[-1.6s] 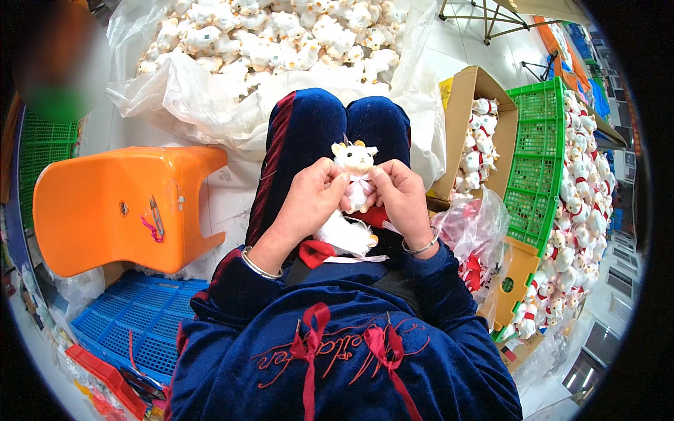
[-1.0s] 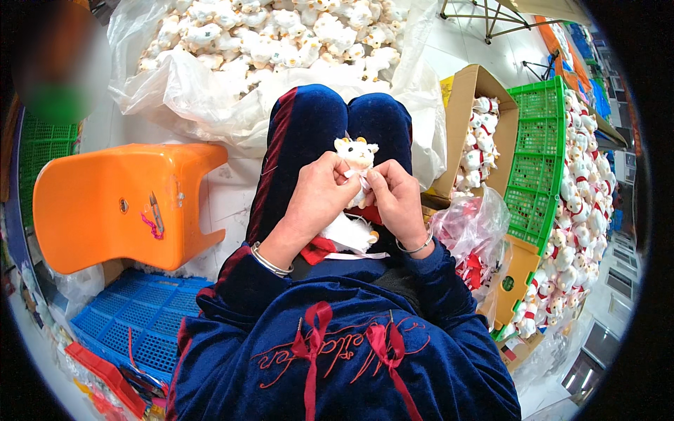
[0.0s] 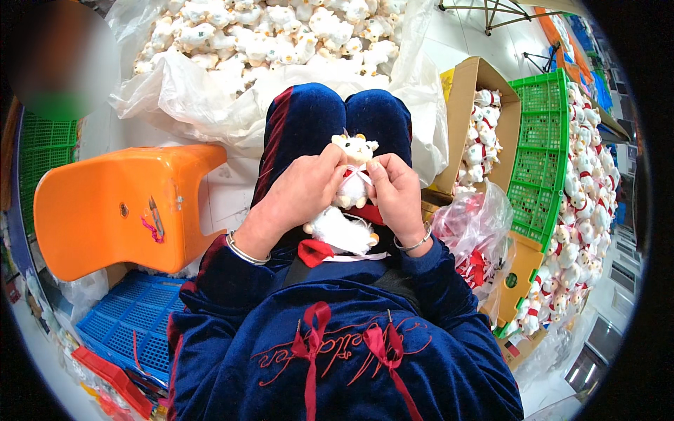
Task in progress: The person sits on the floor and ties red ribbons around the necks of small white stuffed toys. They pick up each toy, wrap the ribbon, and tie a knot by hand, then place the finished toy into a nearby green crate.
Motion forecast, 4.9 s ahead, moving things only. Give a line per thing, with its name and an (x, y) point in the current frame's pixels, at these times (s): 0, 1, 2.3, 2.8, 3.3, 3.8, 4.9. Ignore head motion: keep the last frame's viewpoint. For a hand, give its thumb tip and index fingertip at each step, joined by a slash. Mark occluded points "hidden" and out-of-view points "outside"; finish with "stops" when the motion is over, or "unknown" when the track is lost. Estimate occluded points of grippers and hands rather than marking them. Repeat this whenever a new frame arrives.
small white plush toy: (341, 230) (341, 230) (341, 230) (341, 230) (341, 230) (341, 230) (343, 203)
red scarf with white ribbon ties: (315, 253) (315, 253) (315, 253) (318, 247) (312, 204) (316, 222) (240, 197)
left hand: (342, 167)/(336, 166) (343, 204)/(334, 178) (296, 165)/(302, 159) (310, 248)/(304, 237) (317, 199)/(322, 180) (292, 193)/(293, 176) (234, 173)/(238, 151)
right hand: (367, 164)/(364, 170) (355, 201)/(371, 172) (384, 228)/(391, 211) (368, 237)/(371, 221) (325, 237)/(324, 192) (310, 202)/(302, 199) (350, 231)/(358, 192)

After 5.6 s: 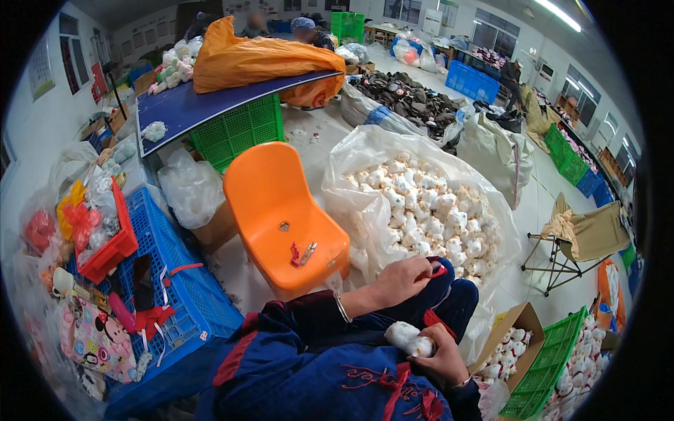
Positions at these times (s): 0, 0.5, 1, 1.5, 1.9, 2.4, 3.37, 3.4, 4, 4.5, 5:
small white plush toy: (409, 339) (435, 329) (435, 322) (427, 313) (422, 313) (412, 314) (411, 323) (412, 323) (413, 321) (411, 314) (412, 314)
red scarf with white ribbon ties: (437, 272) (439, 284) (441, 296) (442, 308) hidden hidden (409, 317) (410, 317) (416, 317) (413, 310) (416, 310)
left hand: (427, 285)/(427, 280) (426, 335)/(432, 323) (430, 334)/(441, 318) (426, 317)/(429, 311) (426, 315)/(421, 312) (413, 315)/(407, 311) (408, 326)/(401, 318) (408, 326)/(402, 318) (409, 325)/(401, 320) (409, 312)/(399, 310) (409, 312)/(401, 309)
right hand: (408, 360)/(421, 337) (427, 332)/(445, 324) (469, 301)/(460, 298) (439, 313)/(438, 318) (435, 317)/(433, 319) (424, 318)/(420, 319) (418, 333)/(417, 331) (419, 333)/(417, 331) (422, 327)/(423, 327) (419, 315)/(420, 318) (418, 316)/(419, 318)

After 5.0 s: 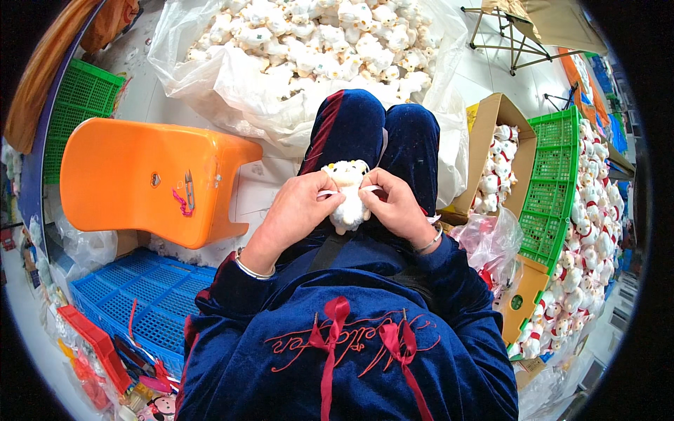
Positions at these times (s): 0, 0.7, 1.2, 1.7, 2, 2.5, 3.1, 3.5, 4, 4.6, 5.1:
small white plush toy: (349, 195) (347, 194) (348, 197) (349, 199) (347, 202) (399, 155) (411, 160) (415, 160) (407, 165) (399, 171) (399, 167)
red scarf with white ribbon ties: (349, 191) (347, 183) (347, 183) (341, 170) (344, 164) (407, 144) (416, 150) (424, 144) (405, 141) (381, 136) (400, 147)
left hand: (341, 197)/(329, 195) (344, 188)/(345, 181) (348, 184)/(352, 179) (351, 185)/(349, 185) (349, 184)/(350, 179) (393, 142)/(390, 140) (413, 151)/(411, 148) (413, 143)/(410, 140) (409, 144)/(404, 143) (401, 146)/(398, 147) (399, 146)/(398, 147)
right hand: (359, 194)/(362, 193) (354, 187)/(354, 183) (349, 191)/(345, 185) (355, 170)/(343, 167) (344, 175)/(343, 165) (434, 134)/(433, 135) (431, 150)/(430, 164) (432, 150)/(423, 148) (407, 146)/(412, 144) (401, 149)/(405, 142) (406, 152)/(406, 158)

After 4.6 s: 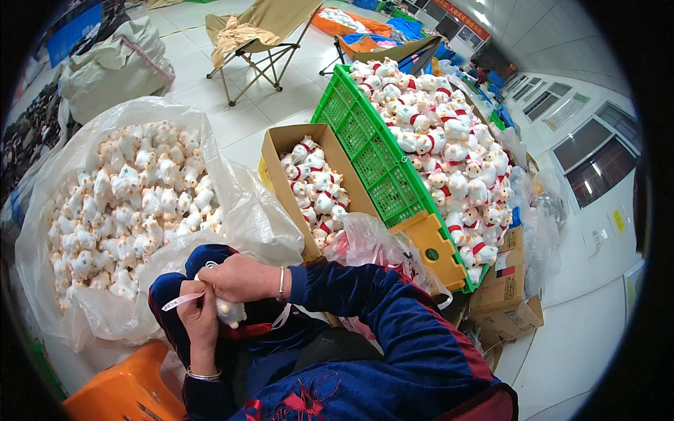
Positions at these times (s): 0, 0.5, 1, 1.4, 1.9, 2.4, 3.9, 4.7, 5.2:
small white plush toy: (227, 305) (226, 302) (226, 300) (228, 293) (228, 292) (229, 293) (202, 290) (207, 288) (208, 287)
red scarf with white ribbon ties: (194, 297) (212, 289) (198, 289) (217, 279) (216, 277) (208, 280) (207, 293) (205, 289) (205, 287)
left hand: (212, 288)/(210, 291) (211, 288)/(211, 289) (210, 283)/(211, 286) (219, 282)/(218, 281) (220, 282)/(218, 280) (220, 282)/(218, 280) (204, 304)/(199, 303) stops
right hand: (213, 290)/(211, 282) (217, 290)/(224, 290) (211, 287)/(224, 281) (223, 274)/(222, 275) (229, 265)/(229, 268) (215, 248)/(225, 264) (220, 290)/(215, 284) (215, 285)/(215, 280) (214, 287)/(220, 278)

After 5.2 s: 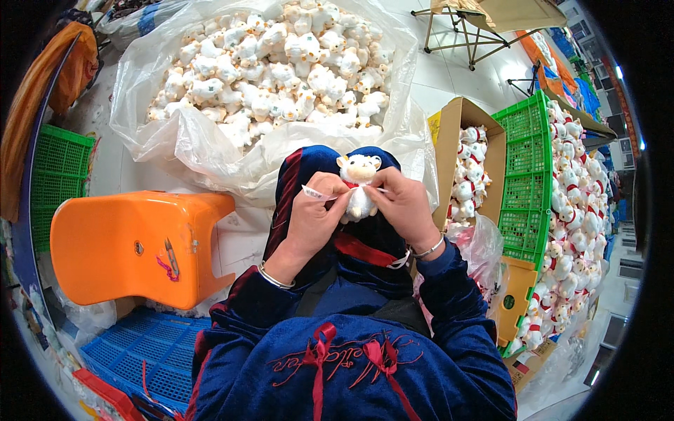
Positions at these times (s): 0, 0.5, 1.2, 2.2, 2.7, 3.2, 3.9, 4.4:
red scarf with white ribbon ties: (356, 185) (355, 188) (364, 183) (370, 173) (371, 175) (376, 181) stops
left hand: (348, 195)/(346, 193) (351, 212)/(358, 206) (360, 189)/(362, 188) (366, 180)/(368, 175) (369, 182)/(371, 176) (369, 183)/(370, 180) (363, 185)/(364, 184) (368, 187)/(368, 185)
right hand: (364, 191)/(374, 187) (361, 192)/(364, 185) (365, 189)/(365, 188) (374, 172)/(373, 177) (375, 174)/(372, 180) (384, 173)/(380, 180) (388, 178)/(382, 191) (382, 179)/(385, 194)

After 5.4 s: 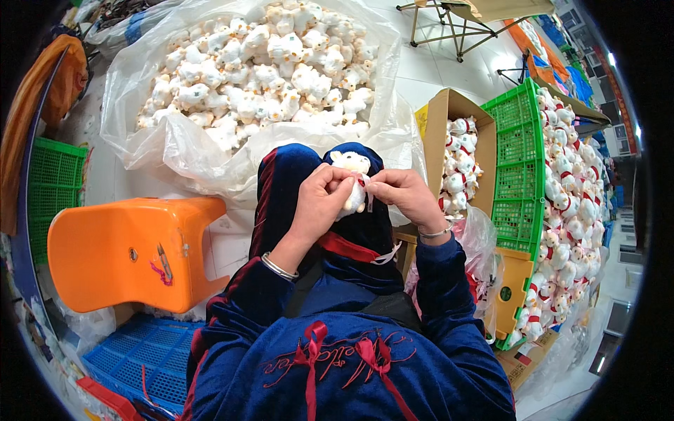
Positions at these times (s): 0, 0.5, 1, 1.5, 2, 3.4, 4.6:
right hand: (369, 185)/(366, 190) (362, 181)/(366, 170) (362, 178)/(365, 173) (366, 173)/(367, 171) (362, 172)/(367, 174) (364, 181)/(367, 177) (358, 187)/(359, 181)

